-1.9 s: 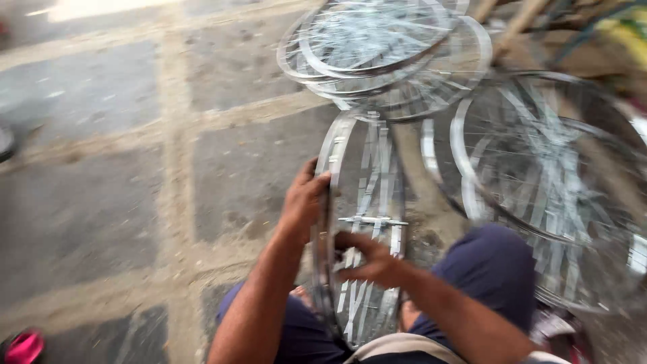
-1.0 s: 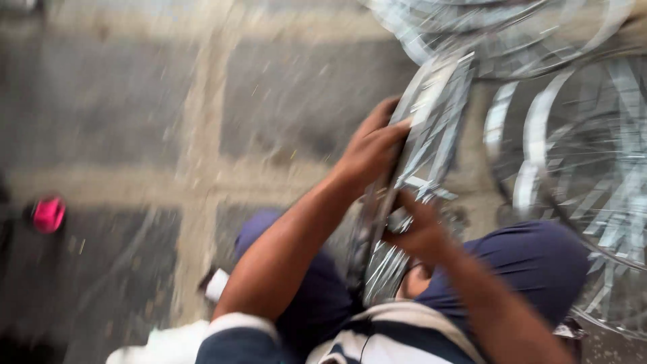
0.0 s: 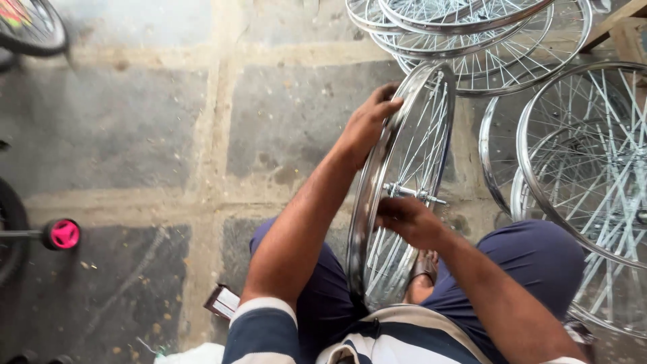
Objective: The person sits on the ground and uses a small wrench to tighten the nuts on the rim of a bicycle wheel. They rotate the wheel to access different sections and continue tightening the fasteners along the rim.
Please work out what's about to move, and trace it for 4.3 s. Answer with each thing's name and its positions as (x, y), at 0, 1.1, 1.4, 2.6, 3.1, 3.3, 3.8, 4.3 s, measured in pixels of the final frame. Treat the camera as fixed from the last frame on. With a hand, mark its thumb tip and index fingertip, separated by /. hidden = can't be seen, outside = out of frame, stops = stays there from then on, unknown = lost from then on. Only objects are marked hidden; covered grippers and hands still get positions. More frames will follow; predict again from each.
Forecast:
chrome spoked bicycle wheel: (402, 190) (415, 178) (410, 175) (397, 172) (397, 172) (398, 163) (401, 166) (392, 177)
small metal spoke wrench: (380, 216) (381, 215) (382, 219) (390, 214) (398, 218) (399, 218) (403, 216) (401, 193)
left hand: (397, 101)/(403, 88) (391, 120)/(399, 117) (394, 115)/(403, 112) (381, 105)/(396, 113) (390, 107)/(406, 106) (395, 102)/(412, 105) (397, 96)/(411, 98) (387, 96)/(402, 106)
right hand: (380, 223)/(371, 213) (391, 224)/(383, 218) (374, 234)/(369, 204) (383, 231)/(379, 195) (384, 220)/(383, 194) (392, 216)/(382, 197) (386, 221)/(386, 199) (403, 210)/(400, 199)

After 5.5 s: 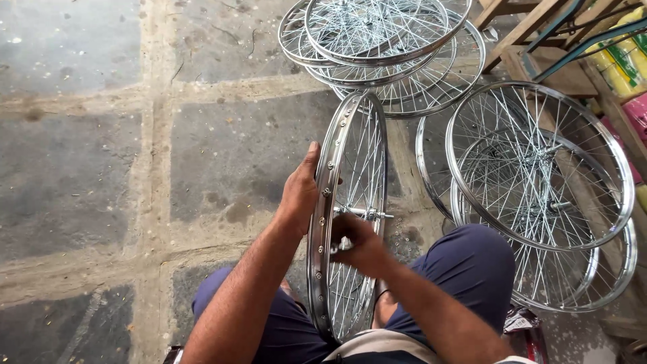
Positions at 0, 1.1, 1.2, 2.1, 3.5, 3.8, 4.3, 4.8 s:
chrome spoked bicycle wheel: (350, 212) (340, 196) (337, 198) (342, 199) (343, 205) (347, 214) (343, 208) (343, 206)
left hand: (310, 147)/(333, 167) (316, 134)/(342, 134) (315, 134)/(340, 131) (319, 134)/(338, 127) (309, 144)/(321, 139) (314, 147)/(326, 142) (312, 136)/(340, 144) (315, 140)/(326, 127)
right hand: (330, 260)/(327, 238) (341, 247)/(333, 221) (340, 247)/(329, 220) (343, 247)/(336, 220) (346, 226)/(344, 227) (334, 250)/(333, 221) (328, 254)/(318, 227) (339, 259)/(330, 227)

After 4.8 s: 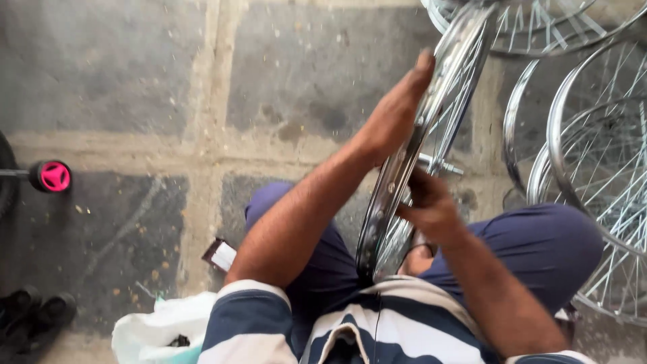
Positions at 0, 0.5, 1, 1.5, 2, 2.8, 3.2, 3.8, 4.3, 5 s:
chrome spoked bicycle wheel: (423, 154) (418, 145) (416, 158) (414, 151) (416, 153) (414, 151) (418, 152) (422, 160) (421, 171) (387, 114)
small metal spoke wrench: hidden hidden hidden hidden hidden hidden hidden hidden (412, 176) (561, 154)
left hand: (420, 65)/(428, 55) (418, 71)/(428, 72) (414, 66)/(423, 65) (412, 67)/(424, 54) (419, 67)/(428, 61) (419, 70)/(434, 72) (414, 68)/(432, 78) (436, 99)/(426, 128) (420, 95)/(406, 123) (372, 79)/(391, 78)
right hand: (398, 208)/(398, 172) (402, 202)/(397, 172) (407, 200)/(400, 171) (406, 203)/(400, 184) (403, 195)/(411, 163) (394, 196)/(392, 174) (402, 212)/(395, 193) (425, 179)/(423, 162) (394, 185)/(401, 168) (543, 163)/(549, 181)

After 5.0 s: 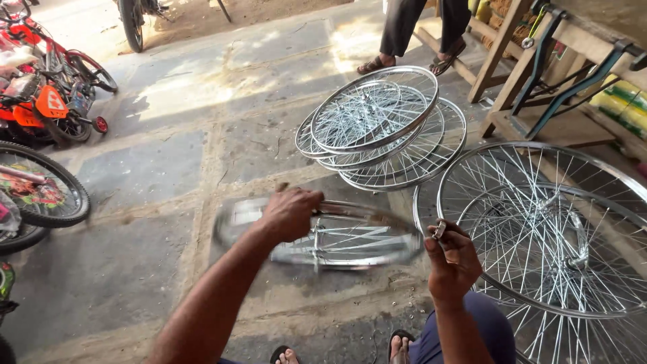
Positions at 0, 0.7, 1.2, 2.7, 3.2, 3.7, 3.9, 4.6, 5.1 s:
chrome spoked bicycle wheel: (318, 235) (358, 242) (353, 251) (362, 259) (364, 243) (366, 248) (368, 250) (365, 250) (358, 244)
small metal spoke wrench: (439, 231) (404, 223) (353, 246) (351, 276) (361, 273) (370, 269) stops
left hand: (300, 215)/(314, 210) (329, 281)/(322, 258) (325, 290)/(313, 268) (348, 308)/(317, 294) (365, 305)/(331, 282) (357, 302)/(325, 286) (358, 301)/(327, 285) (355, 309)/(331, 286) (356, 310)/(329, 283)
right hand: (431, 240)/(443, 252) (398, 232)/(409, 225) (350, 263)/(356, 249) (347, 286)/(349, 266) (367, 277)/(359, 263) (365, 280)/(365, 261) (358, 274)/(352, 262) (356, 273)/(357, 254) (353, 283)/(355, 256)

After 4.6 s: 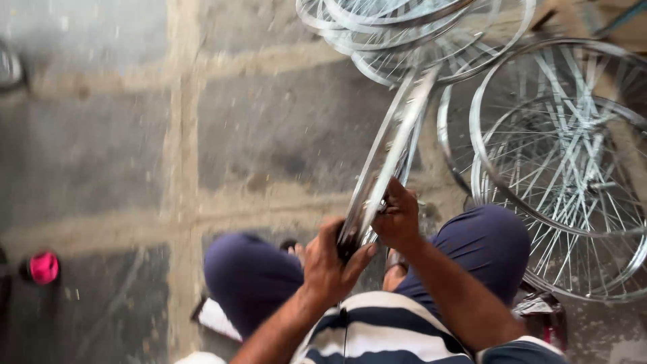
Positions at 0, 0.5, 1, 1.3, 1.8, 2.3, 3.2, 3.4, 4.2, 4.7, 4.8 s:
small metal spoke wrench: (383, 205) (395, 213) hidden hidden hidden hidden hidden hidden hidden hidden hidden
left hand: (373, 249)/(345, 223) (378, 254)/(346, 221) (378, 255)/(346, 222) (380, 257)/(349, 223) (380, 258)/(348, 225) (410, 195)/(371, 117) (378, 255)/(334, 181) stops
right hand: (369, 205)/(372, 184) (369, 219)/(378, 191) (381, 223)/(370, 206) (371, 217)/(387, 213) (377, 220)/(368, 200) (395, 195)/(393, 186) (370, 231)/(366, 200) (378, 220)/(377, 203) (376, 222)/(373, 198) (372, 225)/(362, 203) (383, 211)/(384, 188)

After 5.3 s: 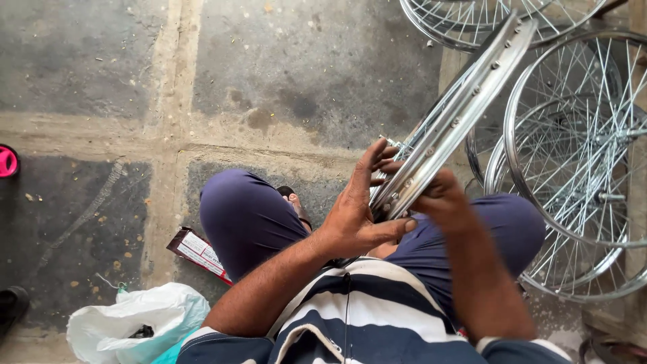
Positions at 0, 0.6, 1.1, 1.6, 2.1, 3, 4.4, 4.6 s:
chrome spoked bicycle wheel: (440, 136) (441, 137) (437, 143) (428, 140) (423, 166) (420, 164) (442, 151) (445, 150)
small metal spoke wrench: hidden hidden (420, 193) (426, 172) (398, 180) (410, 180) (440, 193) hidden
left hand: (412, 229)/(378, 139) (410, 231)/(380, 144) (414, 231)/(382, 141) (391, 212)/(392, 135) (394, 232)/(371, 150) (407, 235)/(373, 144) (419, 235)/(387, 148) (420, 238)/(390, 150)
right hand: (403, 194)/(396, 168) (406, 178)/(410, 160) (404, 202)/(411, 178) (418, 182)/(427, 168) (381, 187)/(384, 168) (401, 186)/(408, 166) (413, 195)/(428, 164) (441, 187)/(433, 155)

